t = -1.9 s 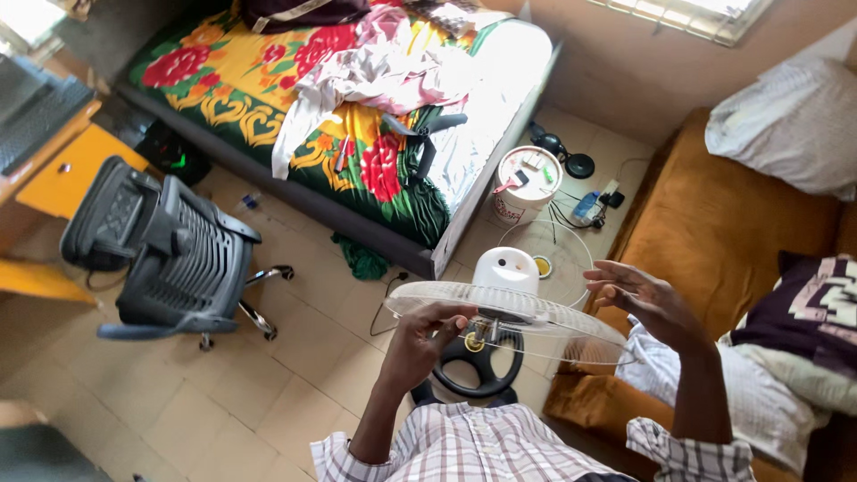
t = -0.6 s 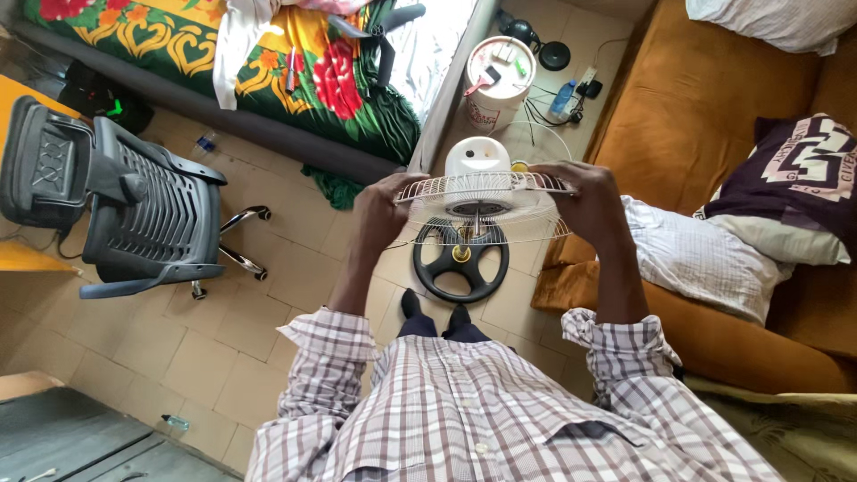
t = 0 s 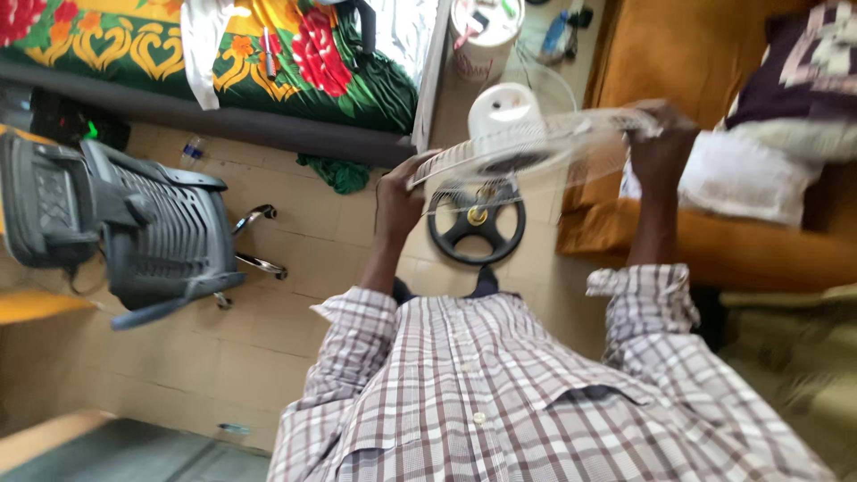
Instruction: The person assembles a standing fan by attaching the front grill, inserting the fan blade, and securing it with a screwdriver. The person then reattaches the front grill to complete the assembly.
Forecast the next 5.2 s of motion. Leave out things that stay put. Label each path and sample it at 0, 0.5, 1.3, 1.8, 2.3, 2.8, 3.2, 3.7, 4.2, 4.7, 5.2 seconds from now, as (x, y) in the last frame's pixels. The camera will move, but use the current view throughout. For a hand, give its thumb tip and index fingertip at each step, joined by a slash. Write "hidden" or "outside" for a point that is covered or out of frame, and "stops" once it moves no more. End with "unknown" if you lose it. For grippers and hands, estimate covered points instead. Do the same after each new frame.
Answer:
white standing fan with rear grill: (509, 141) (518, 132) (531, 148) (582, 152) (597, 143) (586, 115) stops
left hand: (424, 179)/(435, 152) (414, 184)/(423, 156) (412, 195)/(419, 171) (415, 185)/(428, 159) (356, 95)/(367, 83) (342, 24)/(348, 15) (334, 5)/outside (313, 1)/outside (384, 22)/(381, 8) (383, 26)/(377, 16) (368, 26)/(372, 17)
right hand: (619, 118)/(634, 110) (619, 107)/(673, 80) (641, 100)/(677, 100) (699, 129)/(727, 120) (589, 69)/(632, 59) outside outside (401, 8)/(399, 7) outside outside (416, 2)/outside

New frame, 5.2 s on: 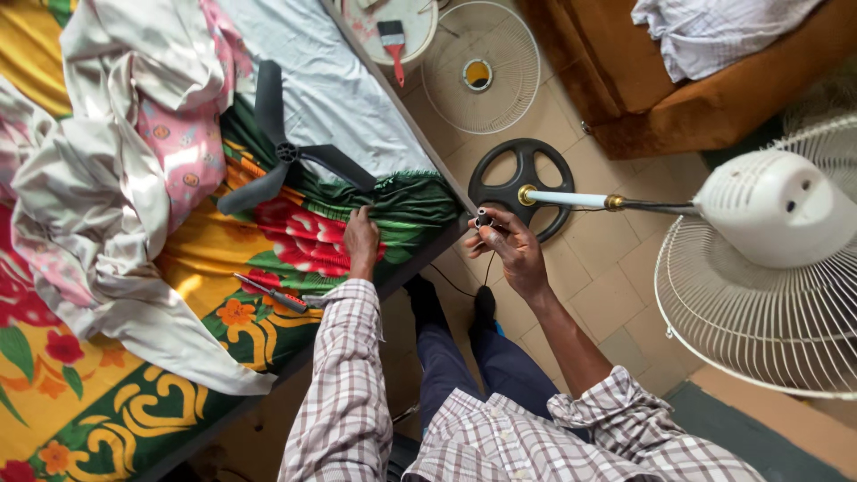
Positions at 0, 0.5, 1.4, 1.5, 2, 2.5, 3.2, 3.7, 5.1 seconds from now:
white standing fan with rear grill: (770, 221) (770, 221) (770, 221) (770, 221) (770, 221) (770, 221) (711, 216) (718, 224) (752, 206)
short black round knob: (483, 220) (622, 306) outside outside outside outside (799, 204) (803, 197) (825, 215)
left hand: (371, 220)/(369, 207) (534, 294)/(541, 278) (836, 380)/outside (830, 356)/outside (829, 248)/(831, 222) (821, 210)/(815, 182) (810, 243)/(797, 167) (801, 233)/(802, 158) (772, 254)/(847, 152)
right hand: (486, 231)/(480, 211) (634, 325)/(632, 298) outside outside outside outside (815, 208)/(807, 196) (807, 210)/(811, 190) (819, 235)/(828, 206)

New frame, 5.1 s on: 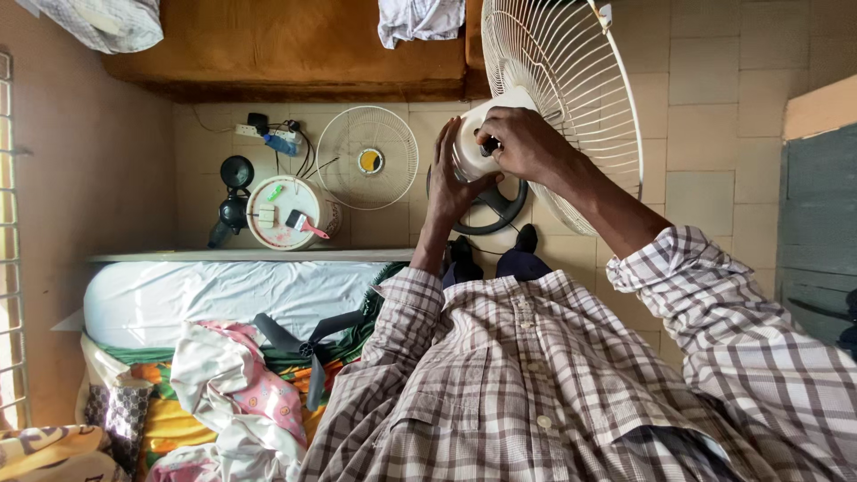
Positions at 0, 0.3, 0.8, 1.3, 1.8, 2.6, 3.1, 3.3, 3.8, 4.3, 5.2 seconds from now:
right hand: (500, 152)/(484, 141) (498, 156)/(483, 141) (501, 156)/(489, 143) (499, 160)/(483, 147) (494, 164)/(481, 152) (496, 164)/(487, 149) (494, 173)/(478, 153) (490, 170)/(484, 152) (492, 172)/(480, 154) (492, 176)/(482, 153) (489, 170)/(484, 144)

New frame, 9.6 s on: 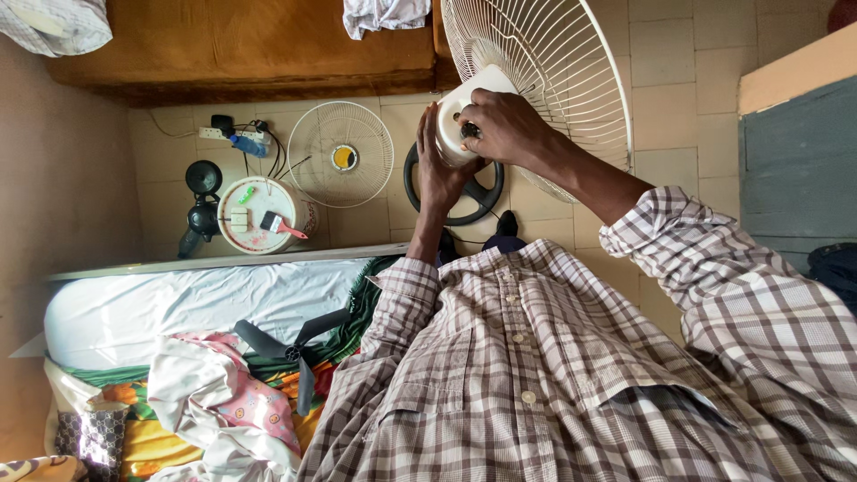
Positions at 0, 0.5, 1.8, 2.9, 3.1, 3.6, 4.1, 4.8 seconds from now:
white standing fan with rear grill: (494, 84) (492, 85) (550, 32) stops
short black round knob: (469, 130) (468, 130) (599, 45) stops
slim black oscillation knob: hidden hidden hidden (412, 318) (405, 316) (424, 250) (579, 155) (597, 60)
left hand: (489, 158)/(432, 104) (490, 160)/(432, 105) (543, 242)/(519, 241) (413, 315)/(394, 318) (404, 307)/(397, 309) (431, 256)/(420, 249) (581, 166)/(573, 164) (542, 118)/(535, 106)
right hand: (470, 147)/(466, 123) (467, 149)/(466, 121) (621, 220)/(600, 219) (496, 254)/(487, 248) (496, 251)/(488, 245) (502, 251)/(490, 245) (594, 154)/(580, 148) (607, 74)/(600, 55)

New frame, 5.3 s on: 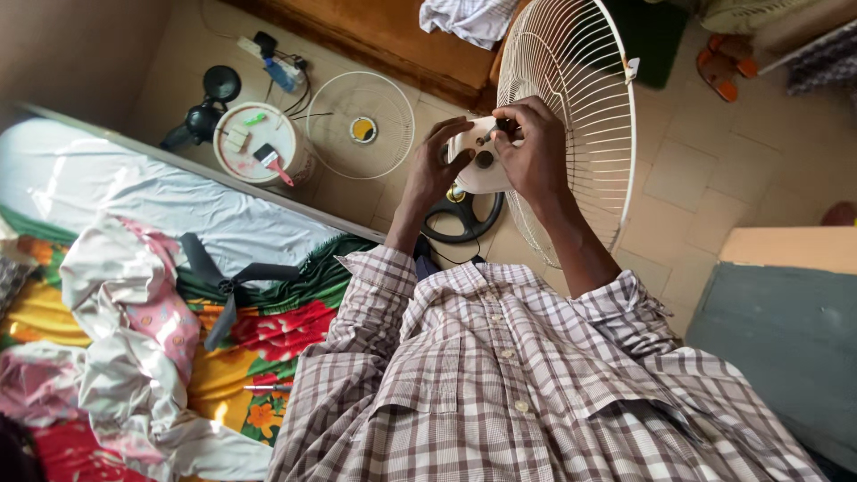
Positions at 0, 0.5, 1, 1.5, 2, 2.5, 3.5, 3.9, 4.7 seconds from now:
white standing fan with rear grill: (516, 154) (521, 150) (519, 138) (516, 132) (509, 136) (511, 134) (519, 124) (518, 129) (514, 121)
slim black oscillation knob: (501, 129) (494, 121) (490, 122) (480, 135) (477, 139) (475, 143) (483, 139) (484, 142) (468, 135)
left hand: (472, 152)/(469, 123) (476, 144)/(459, 115) (476, 141)/(459, 115) (467, 136)/(461, 120) (469, 137)/(460, 122) (468, 142)/(461, 128) (468, 141)/(462, 120) (470, 144)/(462, 124) (463, 138)/(467, 120)
right hand: (494, 134)/(494, 115) (486, 129)/(488, 113) (485, 131)/(484, 116) (477, 140)/(476, 130) (480, 147)/(479, 132) (478, 147)/(478, 137) (484, 142)/(480, 135) (483, 147)/(478, 138) (486, 169)/(481, 152)

